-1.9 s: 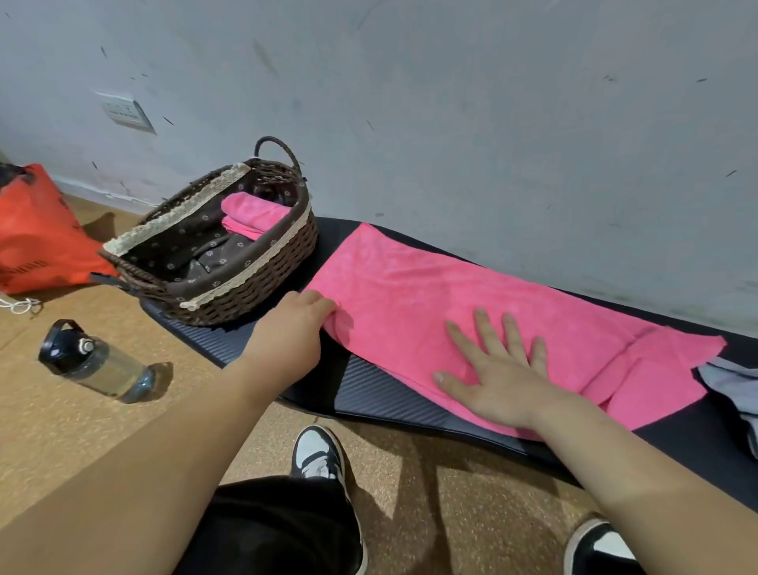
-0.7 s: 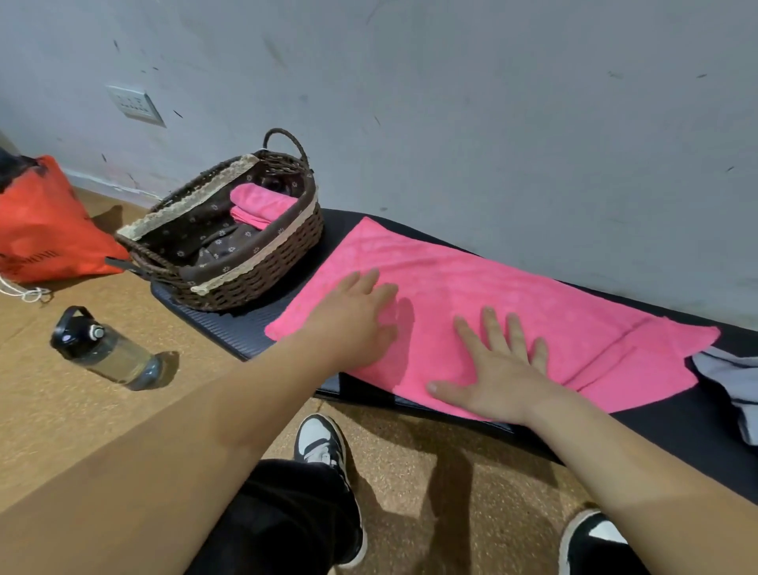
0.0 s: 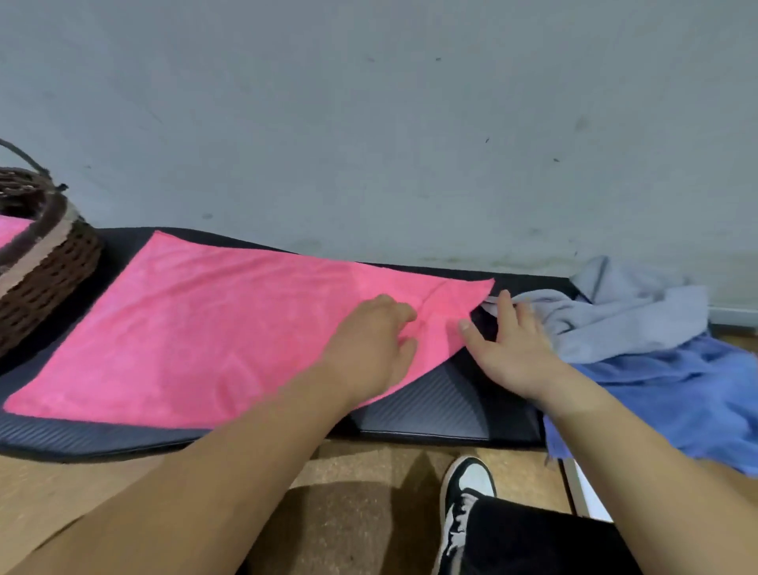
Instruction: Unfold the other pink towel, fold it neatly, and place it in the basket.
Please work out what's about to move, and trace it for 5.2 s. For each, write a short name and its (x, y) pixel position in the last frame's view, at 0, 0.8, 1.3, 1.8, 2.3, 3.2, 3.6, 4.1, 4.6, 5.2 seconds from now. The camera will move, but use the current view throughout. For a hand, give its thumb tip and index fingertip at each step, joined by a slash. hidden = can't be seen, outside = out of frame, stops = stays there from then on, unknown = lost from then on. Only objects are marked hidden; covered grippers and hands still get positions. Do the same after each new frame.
pink towel: (255, 332) (265, 331) (294, 347) (290, 338) (294, 335) (329, 342) (322, 341) (259, 356) (262, 353) (326, 372)
left hand: (409, 340)/(409, 322) (421, 331)/(419, 328) (412, 340)/(416, 333) (413, 333)/(386, 283) (482, 437)/(466, 405) (515, 399)/(512, 405) (459, 361)/(423, 384) (166, 368)/(132, 392) (139, 377)/(106, 403) (210, 335)/(198, 344)
right hand: (458, 320)/(504, 292) (452, 352)/(442, 328) (484, 379)/(513, 394) (433, 296)/(445, 277) (486, 276)/(500, 300) (551, 216)/(556, 230) (519, 188)/(529, 213) (259, 190)/(267, 202) (273, 276)/(287, 283) (354, 326)/(393, 346)

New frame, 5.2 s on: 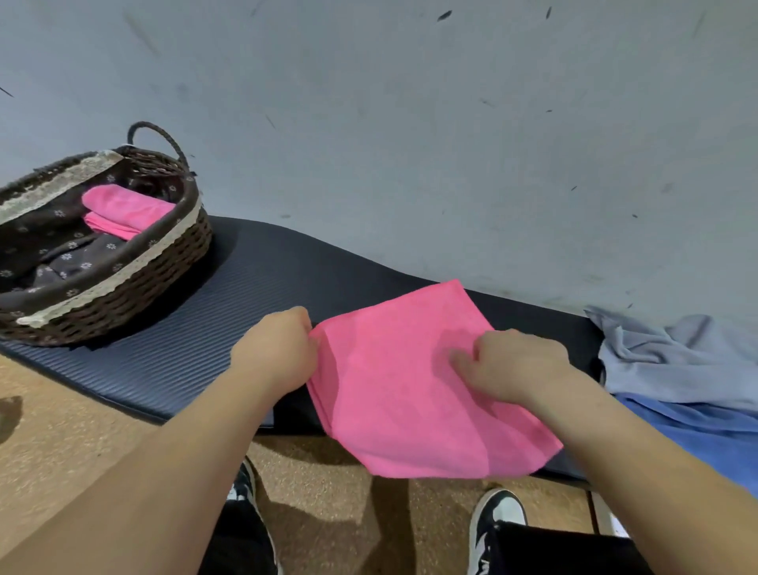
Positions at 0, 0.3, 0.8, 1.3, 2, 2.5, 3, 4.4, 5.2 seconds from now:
pink towel: (420, 385) (421, 390) (427, 385) (439, 373) (459, 373) (457, 366) (462, 361) (458, 357) (449, 354)
left hand: (314, 332)/(304, 339) (312, 336)/(301, 343) (305, 349)/(301, 353) (341, 276)/(332, 278) (414, 333)/(412, 311) (413, 424)/(405, 364) (390, 431)/(406, 408) (385, 303)/(376, 301) (384, 341)/(374, 328)
right hand: (452, 346)/(482, 370) (450, 303)/(443, 284) (446, 300)/(449, 301) (504, 279)/(516, 299) (494, 308)/(496, 321) (486, 419)/(488, 369) (478, 477)/(473, 387) (539, 337)/(539, 347) (513, 326)/(510, 304)

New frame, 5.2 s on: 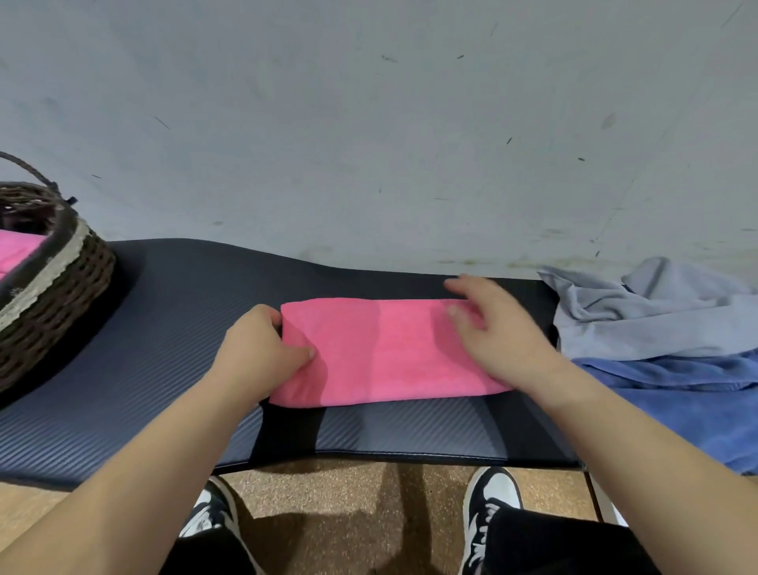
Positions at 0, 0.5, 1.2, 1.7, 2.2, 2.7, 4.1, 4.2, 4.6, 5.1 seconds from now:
pink towel: (385, 351) (375, 341) (420, 358) (401, 359) (392, 355) (399, 355) (374, 346) (350, 341) (223, 313) outside
left hand: (312, 350)/(296, 338) (306, 316)/(288, 324) (442, 327)/(429, 318) (373, 335)/(341, 314) (381, 347)/(350, 353) (384, 326)/(368, 303) (367, 377)/(356, 355) (328, 385)/(331, 350) (199, 313)/(198, 303) outside
right hand: (449, 309)/(448, 283) (402, 353)/(409, 308) (460, 301)/(439, 347) (430, 340)/(447, 355) (390, 380)/(402, 303) (437, 304)/(419, 336) (395, 310)/(395, 316) (376, 305)/(376, 315) (246, 326)/(262, 318) (21, 214)/(63, 248)

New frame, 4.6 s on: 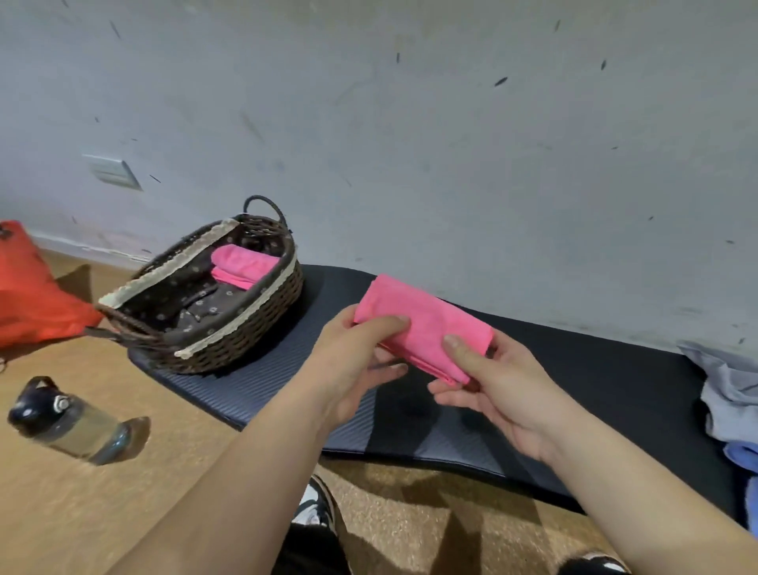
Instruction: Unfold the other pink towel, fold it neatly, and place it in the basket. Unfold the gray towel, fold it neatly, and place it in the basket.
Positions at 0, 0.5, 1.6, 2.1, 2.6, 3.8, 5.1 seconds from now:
pink towel: (423, 328) (202, 224) (237, 275) (228, 283) stops
gray towel: (731, 391) (731, 391) (731, 391) (731, 391) (731, 391) (645, 363) (511, 366)
left hand: (407, 325)/(397, 318) (192, 217)/(161, 203) (252, 290)/(235, 286) (241, 238)/(245, 235) (565, 339)/(573, 333) (642, 338)/(639, 298) (480, 394)/(476, 394)
right hand: (444, 340)/(443, 338) (314, 242)/(316, 266) (284, 257)/(285, 276) (345, 273)/(342, 289) (608, 347)/(616, 378) (677, 306)/(686, 318) (548, 372)/(560, 374)

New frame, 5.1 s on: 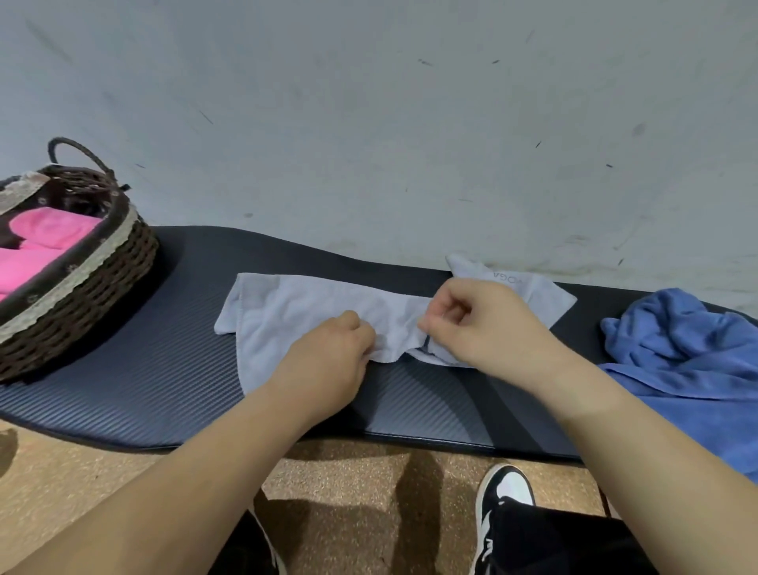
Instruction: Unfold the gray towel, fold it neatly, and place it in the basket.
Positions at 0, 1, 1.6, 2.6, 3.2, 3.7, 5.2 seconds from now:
gray towel: (391, 320) (378, 338) (369, 329) (357, 383) (372, 363) (388, 356) (362, 319)
left hand: (362, 353)/(359, 354) (335, 303)/(325, 320) (221, 258)/(247, 253) (57, 159)/(114, 155) (228, 230)/(239, 217) (297, 319)/(274, 294) (528, 291)/(531, 292)
right hand: (425, 322)/(436, 323) (384, 293)/(396, 310) (510, 294)/(499, 301) (653, 187)/(635, 220) (490, 257)/(487, 262) (345, 330)/(363, 300) (550, 376)/(576, 394)

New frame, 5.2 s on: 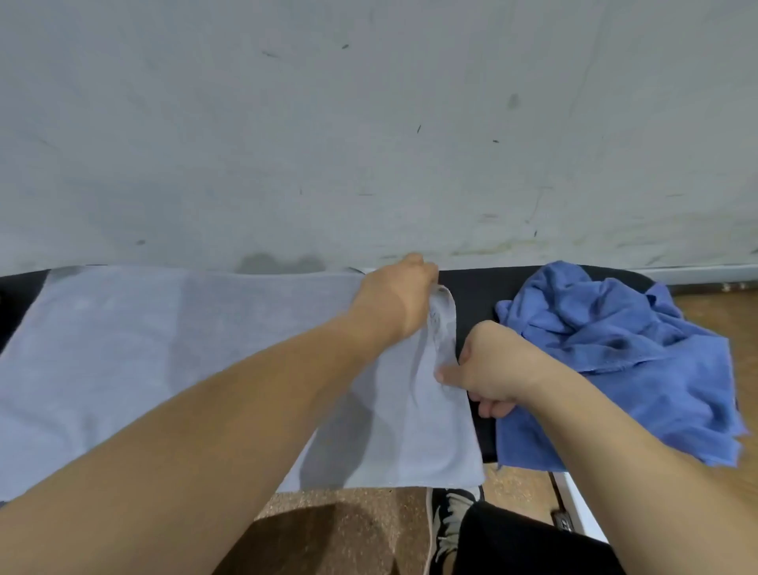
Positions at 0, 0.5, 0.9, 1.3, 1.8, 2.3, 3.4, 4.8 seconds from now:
gray towel: (231, 350) (241, 377) (244, 366) (259, 350) (360, 394) (218, 386) (246, 400) (290, 406)
left hand: (418, 285)/(424, 286) (419, 363)/(401, 309) (460, 297)/(427, 314) (445, 283)/(441, 297) (484, 235)/(471, 255) (194, 235)/(198, 245) (221, 374)/(207, 345) (166, 410)/(144, 404)
right hand: (442, 374)/(469, 387) (455, 390)/(468, 386) (456, 362)/(470, 409) (461, 395)/(490, 423) (509, 379)/(513, 413) (149, 367)/(196, 400) (221, 440)/(278, 376) (344, 296)/(345, 292)

